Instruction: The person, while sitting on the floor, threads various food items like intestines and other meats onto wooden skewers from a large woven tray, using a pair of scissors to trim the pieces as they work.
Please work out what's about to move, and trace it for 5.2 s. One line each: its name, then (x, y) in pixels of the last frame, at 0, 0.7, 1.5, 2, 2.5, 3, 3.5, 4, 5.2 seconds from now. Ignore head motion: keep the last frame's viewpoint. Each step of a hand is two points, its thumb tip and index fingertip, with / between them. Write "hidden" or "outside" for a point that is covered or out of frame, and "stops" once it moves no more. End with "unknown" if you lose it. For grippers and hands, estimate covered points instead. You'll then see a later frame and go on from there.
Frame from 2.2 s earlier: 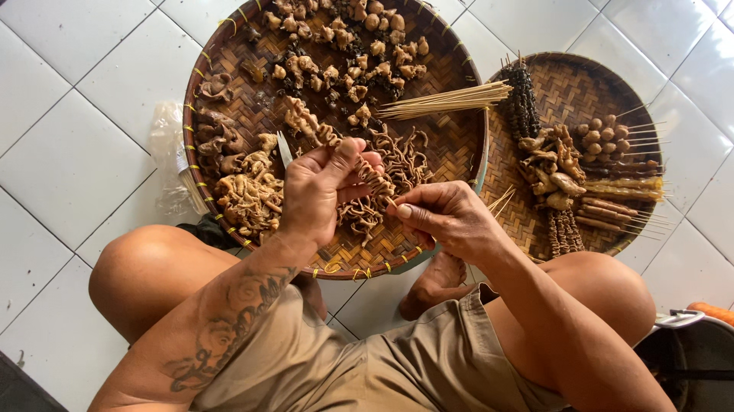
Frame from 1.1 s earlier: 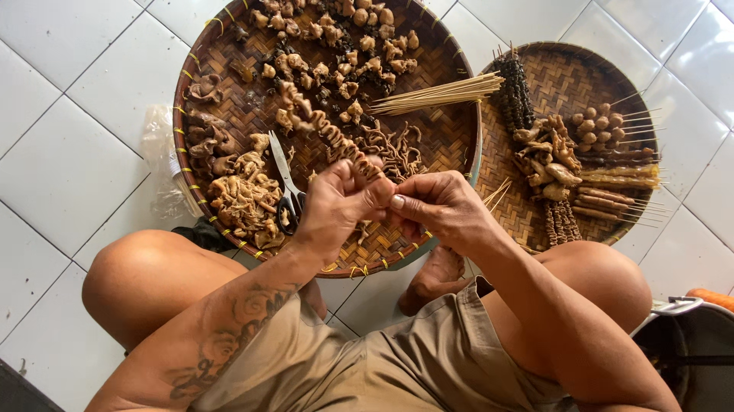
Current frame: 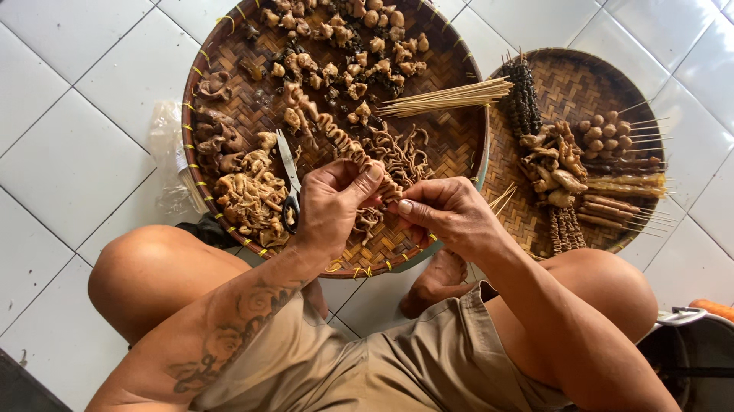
skewer of threaded intestine: (346, 145) (343, 150) (346, 155) (350, 151) (348, 154) (363, 158) (365, 158) (379, 150) (379, 152)
left hand: (384, 168)/(382, 178) (362, 155)/(367, 161) (329, 129)/(345, 138) (359, 147)/(358, 163) (332, 133)/(346, 140) (268, 85)/(306, 88) (296, 90)/(305, 92) (312, 106)/(323, 110) (279, 97)/(293, 91)
right hand: (399, 208)/(396, 214) (400, 212)/(400, 218) (403, 213)/(402, 220) (406, 211)/(405, 221) (408, 213)/(408, 224) (433, 216)/(434, 228) (426, 216)/(426, 229) (444, 205)/(442, 220) (447, 199)/(442, 211)

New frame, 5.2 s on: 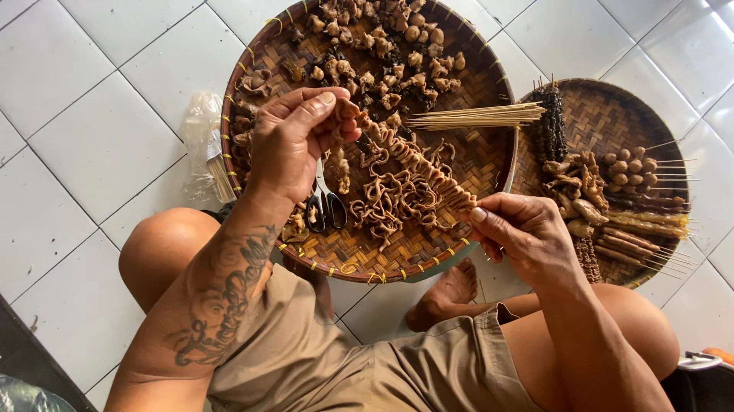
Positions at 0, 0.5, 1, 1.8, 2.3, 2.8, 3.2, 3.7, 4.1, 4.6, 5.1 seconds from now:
skewer of threaded intestine: (417, 160) (411, 166) (410, 174) (426, 159) (420, 177) (416, 172) (425, 160) (420, 179) (419, 168) (417, 179) (423, 163)
left hand: (330, 97)/(343, 94) (349, 113)/(354, 114) (362, 110)/(358, 104) (368, 121)/(365, 107) (364, 111)/(368, 106) (355, 117)/(364, 118) (360, 124)/(360, 109) (355, 112)/(363, 111) (353, 118)/(360, 113) (353, 120)/(365, 125) (358, 123)/(361, 105)
right hand: (478, 213)/(471, 224) (469, 216)/(463, 227) (455, 222)/(452, 233) (482, 219)/(478, 228) (478, 233)/(481, 247) (469, 223)/(469, 236) (485, 219)/(484, 233) (479, 234)/(481, 248) (475, 220)/(472, 230) (474, 226)/(475, 241) (480, 215)/(478, 227)

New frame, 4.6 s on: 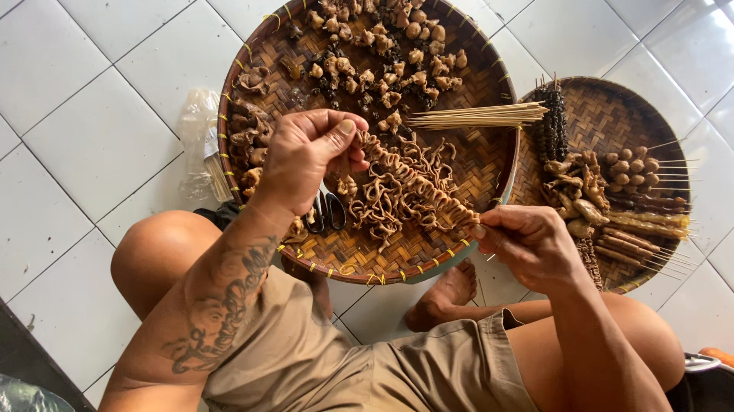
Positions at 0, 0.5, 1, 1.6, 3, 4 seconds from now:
skewer of threaded intestine: (417, 182) (423, 165) (420, 183) (418, 176) (408, 153) (398, 151)
left hand: (352, 122)/(364, 127) (357, 125)/(360, 106) (357, 119)/(364, 117) (359, 128)/(366, 120) (367, 117)/(342, 108) (430, 188)/(424, 170)
right hand: (475, 230)/(476, 245) (481, 219)/(479, 231) (480, 241)/(483, 256) (470, 223)/(468, 235) (458, 215)/(453, 224) (440, 211)/(437, 220)

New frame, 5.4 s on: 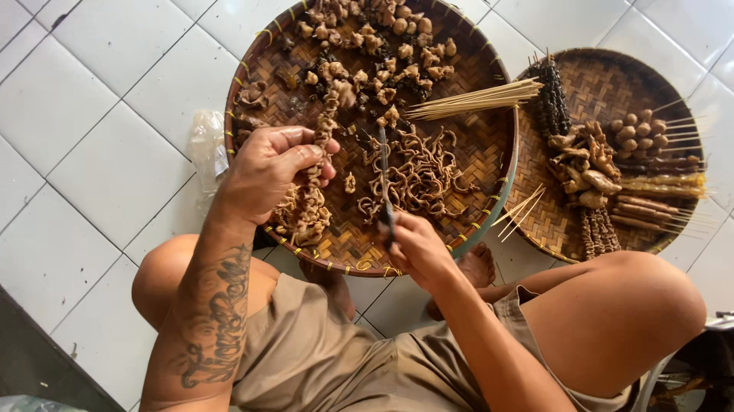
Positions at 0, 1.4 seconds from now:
skewer of threaded intestine: (318, 160) (360, 150)
black-handled scissors: (385, 195) (365, 231)
left hand: (320, 149)/(330, 151) (363, 142)/(366, 139)

